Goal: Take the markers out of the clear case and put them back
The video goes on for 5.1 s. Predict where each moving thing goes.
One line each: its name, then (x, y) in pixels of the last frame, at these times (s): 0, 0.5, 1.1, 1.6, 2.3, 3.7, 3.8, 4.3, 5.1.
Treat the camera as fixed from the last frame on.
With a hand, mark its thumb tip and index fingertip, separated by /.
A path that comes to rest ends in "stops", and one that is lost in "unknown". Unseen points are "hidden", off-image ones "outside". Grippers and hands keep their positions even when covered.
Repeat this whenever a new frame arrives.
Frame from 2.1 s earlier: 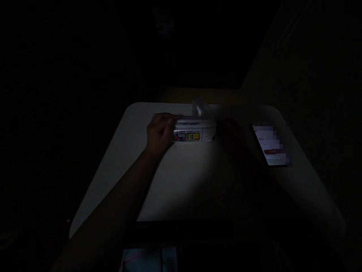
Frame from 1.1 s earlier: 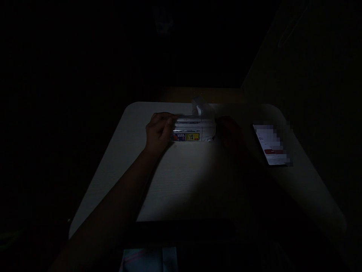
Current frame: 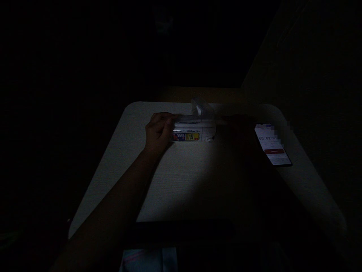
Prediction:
white marker: (212, 122) (230, 121) (228, 119) hidden hidden hidden hidden hidden hidden
right hand: (229, 127)/(221, 118) (235, 124)/(232, 119) (231, 127)/(230, 122) (216, 127)/(211, 119) (217, 123)/(212, 120) (220, 126)/(215, 124) (222, 126)/(216, 124) (223, 125)/(220, 123) (219, 129)/(214, 123)

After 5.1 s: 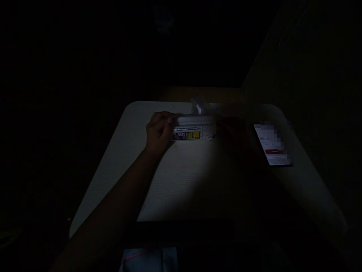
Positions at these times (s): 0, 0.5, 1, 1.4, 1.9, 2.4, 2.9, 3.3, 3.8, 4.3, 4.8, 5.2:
white marker: (204, 125) (205, 126) (232, 122) (229, 122) (228, 120) (228, 120) (229, 120) hidden hidden hidden hidden hidden
right hand: (220, 129)/(215, 123) (222, 129)/(216, 123) (234, 131)/(234, 118) (241, 125)/(237, 119) (232, 128)/(227, 121) (233, 128)/(228, 116) (232, 126)/(228, 115) (217, 130)/(210, 122) (215, 131)/(209, 127) (217, 130)/(211, 126) (217, 131)/(213, 127) (221, 129)/(217, 126)

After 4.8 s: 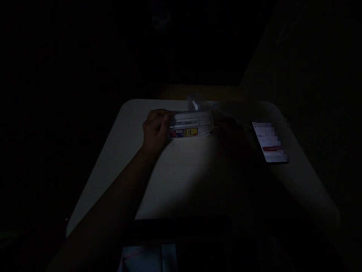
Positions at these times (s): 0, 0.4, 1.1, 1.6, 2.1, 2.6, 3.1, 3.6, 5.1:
white marker: (199, 128) (199, 129) (200, 128) (225, 124) (226, 123) (227, 122) (227, 120) hidden hidden
right hand: (215, 128)/(211, 125) (219, 127)/(215, 124) (216, 128)/(210, 124) (232, 125)/(229, 119) unknown

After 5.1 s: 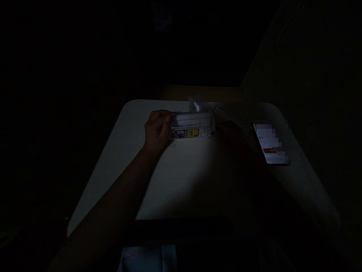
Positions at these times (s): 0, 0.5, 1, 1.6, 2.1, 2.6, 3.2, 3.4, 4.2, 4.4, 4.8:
white marker: (197, 130) (199, 130) (206, 130) (202, 128) (216, 126) (229, 125) (227, 122) (227, 122) hidden hidden hidden
right hand: (216, 131)/(210, 126) (219, 129)/(214, 125) (221, 127)/(216, 125) (217, 131)/(213, 125) (225, 127)/(218, 122) (227, 127)/(228, 123) (226, 128)/(225, 116) (229, 128)/(227, 118) (212, 132)/(206, 126) (213, 131)/(208, 128) (219, 130)/(214, 126)

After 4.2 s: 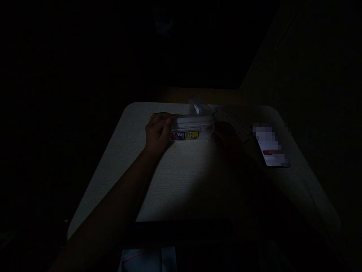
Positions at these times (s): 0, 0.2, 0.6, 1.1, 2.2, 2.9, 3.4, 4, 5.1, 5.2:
white marker: hidden hidden (198, 133) (200, 133) (215, 129) (227, 126) (227, 128) (225, 128) hidden hidden
right hand: (212, 135)/(206, 128) (213, 134)/(209, 130) (219, 132)/(214, 128) (219, 133)/(212, 130) (224, 131)/(218, 126) (231, 130)/(228, 122) (234, 128)/(232, 121) (226, 131)/(223, 126) (213, 134)/(210, 132) (214, 134)/(210, 133)

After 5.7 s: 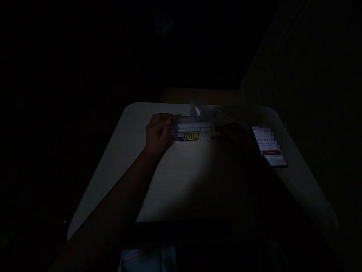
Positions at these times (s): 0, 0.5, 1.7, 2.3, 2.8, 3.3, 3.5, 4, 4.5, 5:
white marker: (204, 134) (207, 135) hidden (229, 124) (229, 122) hidden hidden hidden hidden hidden

